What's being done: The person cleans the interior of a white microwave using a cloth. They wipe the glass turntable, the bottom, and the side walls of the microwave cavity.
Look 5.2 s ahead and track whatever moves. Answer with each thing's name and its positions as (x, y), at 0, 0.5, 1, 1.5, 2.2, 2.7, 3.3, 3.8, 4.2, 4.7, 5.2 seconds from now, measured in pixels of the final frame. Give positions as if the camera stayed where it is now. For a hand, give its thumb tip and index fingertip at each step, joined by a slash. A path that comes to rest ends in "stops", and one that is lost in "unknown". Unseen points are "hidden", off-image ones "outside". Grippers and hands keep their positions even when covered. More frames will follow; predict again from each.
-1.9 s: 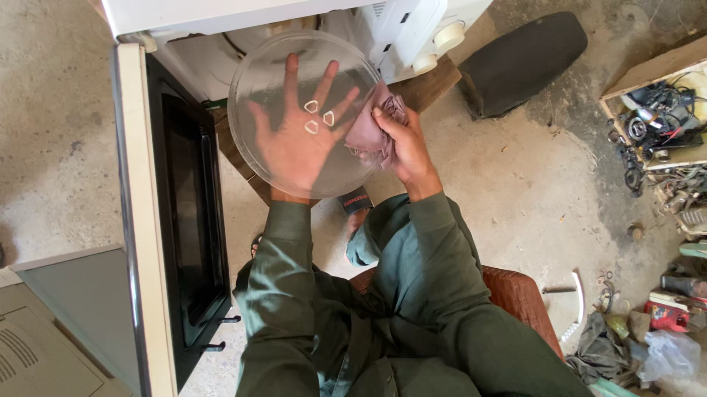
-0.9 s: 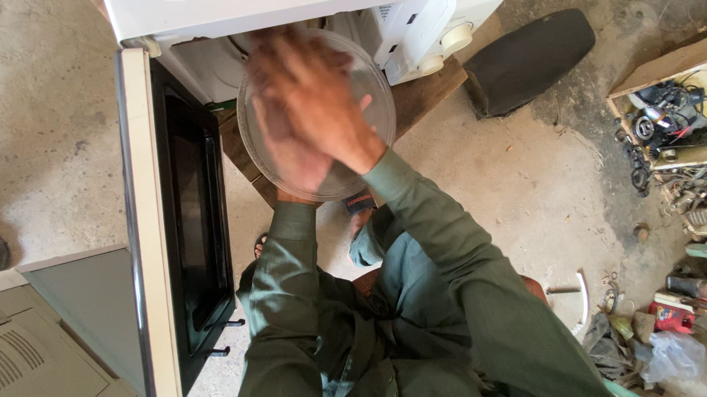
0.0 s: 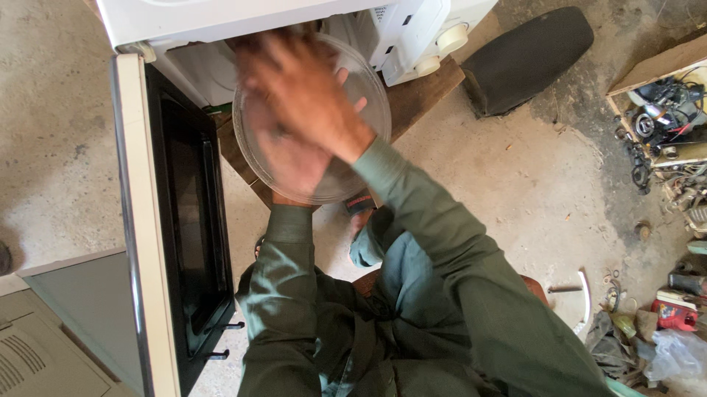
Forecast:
round glass turntable plate: (312, 117) (307, 112) (311, 112) (298, 111) (298, 107) (335, 108) (302, 132) (309, 133) (296, 125) stops
mauve cleaning cloth: (276, 55) (360, 93) (271, 129) (315, 166) (369, 109) (403, 105) (270, 197) (237, 135) (309, 77) (237, 126) (322, 74)
left hand: (246, 112)/(301, 78) (237, 102)/(280, 54) (242, 105)/(296, 58) (228, 99)/(282, 54) (231, 94)/(291, 58) (266, 96)/(262, 89) (248, 113)/(291, 71) (251, 111)/(301, 64) (232, 113)/(282, 63) (246, 113)/(284, 66) (237, 108)/(273, 61)
right hand: (265, 88)/(252, 58) (353, 93)/(375, 64) (261, 138)/(272, 91) (301, 195)/(289, 156) (361, 107)/(357, 88) (393, 114)/(400, 84) (278, 209)/(276, 178) (253, 162)/(227, 143) (322, 91)/(318, 61) (256, 146)/(240, 106) (333, 97)/(336, 65)

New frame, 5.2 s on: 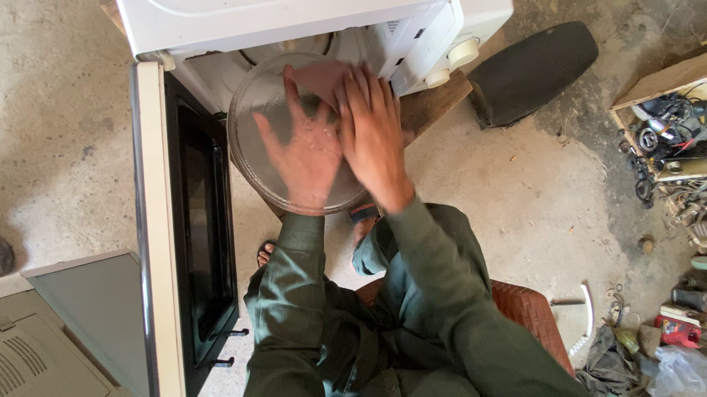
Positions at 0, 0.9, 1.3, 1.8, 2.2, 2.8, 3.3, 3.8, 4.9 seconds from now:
round glass turntable plate: (310, 133) (349, 134) (372, 138) (319, 94) (301, 69) (303, 67) (307, 61) (311, 57) (303, 60)
mauve cleaning cloth: (337, 86) (430, 151) (435, 139) (376, 120) (361, 96) (369, 89) (362, 78) (355, 72) (349, 77)
left hand: (251, 118)/(288, 72) (274, 120)/(296, 95) (324, 133)/(339, 126) (270, 97)/(285, 88) (250, 86)/(268, 77) (263, 94)/(277, 90) (266, 65)/(276, 59) (270, 57)/(278, 55) (261, 65)/(243, 58)
right hand: (347, 109)/(351, 78) (426, 166)/(433, 139) (445, 128)/(431, 127) (374, 110)/(366, 100) (356, 84)/(349, 78) (373, 76)/(360, 75) (355, 75)/(354, 60) (348, 68)/(347, 50) (336, 99)/(348, 57)

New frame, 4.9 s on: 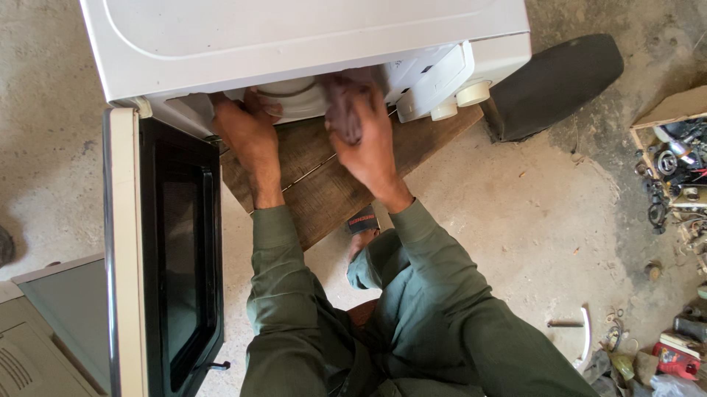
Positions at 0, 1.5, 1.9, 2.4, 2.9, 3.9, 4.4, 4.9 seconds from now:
mauve cleaning cloth: (344, 107) (311, 127) (317, 144) (324, 142) (361, 126) (388, 81) (404, 80) (406, 84)
left hand: (248, 89)/(230, 81) (245, 96)/(223, 81) (259, 104)/(228, 85) (244, 99)/(218, 83) (359, 148)/(346, 103) (363, 51)/(364, 72) (400, 76)/(411, 75) (424, 63)/(405, 68)
right hand: (328, 128)/(343, 86) (325, 153)/(322, 131) (329, 149)/(328, 140) (336, 145)/(338, 138) (375, 132)/(373, 90) (478, 121)/(443, 146) (504, 112)/(496, 100) (490, 101)/(474, 80)

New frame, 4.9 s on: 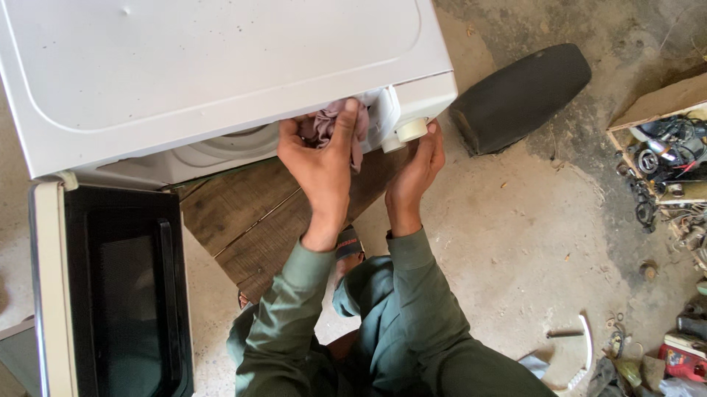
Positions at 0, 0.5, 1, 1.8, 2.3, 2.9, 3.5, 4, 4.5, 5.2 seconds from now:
mauve cleaning cloth: (335, 127) (342, 127) (337, 126) (333, 125) (366, 127) (369, 108) (281, 120) (301, 176) (278, 171) (254, 184)
left hand: (349, 106)/(333, 111) (356, 115)/(339, 121) (354, 119)/(340, 126) (350, 127)/(335, 128) (399, 132)/(349, 103) (378, 134)/(357, 123) (296, 120)/(266, 132) (301, 183)/(298, 172) (252, 151)/(261, 154) (211, 148)/(214, 138)
right hand: (435, 129)/(420, 107) (433, 127)/(430, 104) (431, 128)/(427, 105) (429, 127)/(425, 104) (433, 127)/(419, 106) (426, 127)/(414, 107) (431, 126)/(420, 107) (301, 206)/(313, 165) (289, 180)/(300, 168) (276, 198)/(283, 197)

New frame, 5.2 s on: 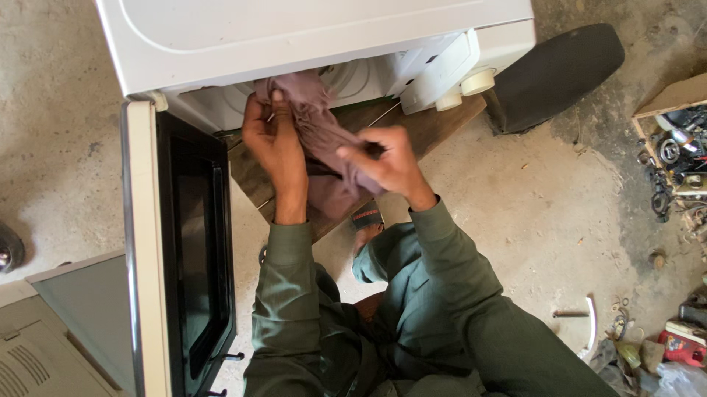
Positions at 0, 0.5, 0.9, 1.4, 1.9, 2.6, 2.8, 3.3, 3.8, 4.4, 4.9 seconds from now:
mauve cleaning cloth: (318, 135) (386, 115) (382, 85) (249, 98) (363, 78) (394, 76) (345, 78) (207, 104) (271, 90) (214, 104) (202, 106)
left hand: (280, 94)/(282, 85) (348, 115)/(358, 105) (239, 115)/(255, 72) (226, 113)/(249, 91) (223, 109)/(242, 61) (217, 109)/(239, 61) (223, 109)/(243, 63) (221, 124)/(233, 92) (224, 111)/(241, 76) (224, 115)/(236, 91) (263, 109)/(248, 87)
right hand: (342, 148)/(343, 150) (384, 109)/(385, 93) (377, 85)/(390, 58) (257, 112)/(244, 97) (346, 100)/(355, 76) (386, 85)/(395, 61) (331, 86)/(340, 61) (219, 125)/(205, 112) (261, 98)/(261, 85) (213, 115)/(195, 91) (213, 127)/(187, 113)

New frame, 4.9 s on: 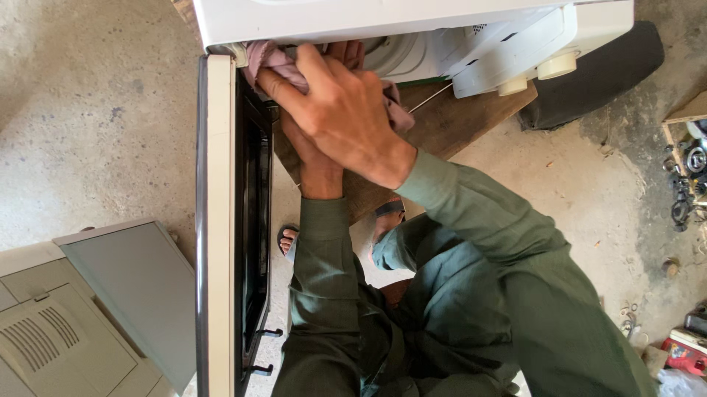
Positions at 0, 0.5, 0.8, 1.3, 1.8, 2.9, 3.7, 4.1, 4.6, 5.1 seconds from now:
mauve cleaning cloth: (281, 64) (280, 64) (283, 60) (420, 42) (499, 52) (517, 38) (469, 50) (450, 46) (459, 57) (423, 114)
left hand: (325, 78)/(309, 54) (297, 90)/(324, 58) (314, 73)/(320, 59) (287, 66)/(334, 37) (318, 58)/(371, 28) (352, 55)/(408, 22) (338, 59)/(402, 30) (343, 56)/(401, 30) (349, 53)/(391, 35) (363, 105)/(357, 113)
right hand: (287, 89)/(266, 70) (291, 86)/(264, 63) (290, 83)/(272, 57) (419, 51)/(412, 32) (479, 69)/(499, 46) (494, 59)/(518, 33) (428, 81)/(476, 47) (427, 76)/(460, 28) (421, 86)/(453, 76) (417, 104)/(428, 103)

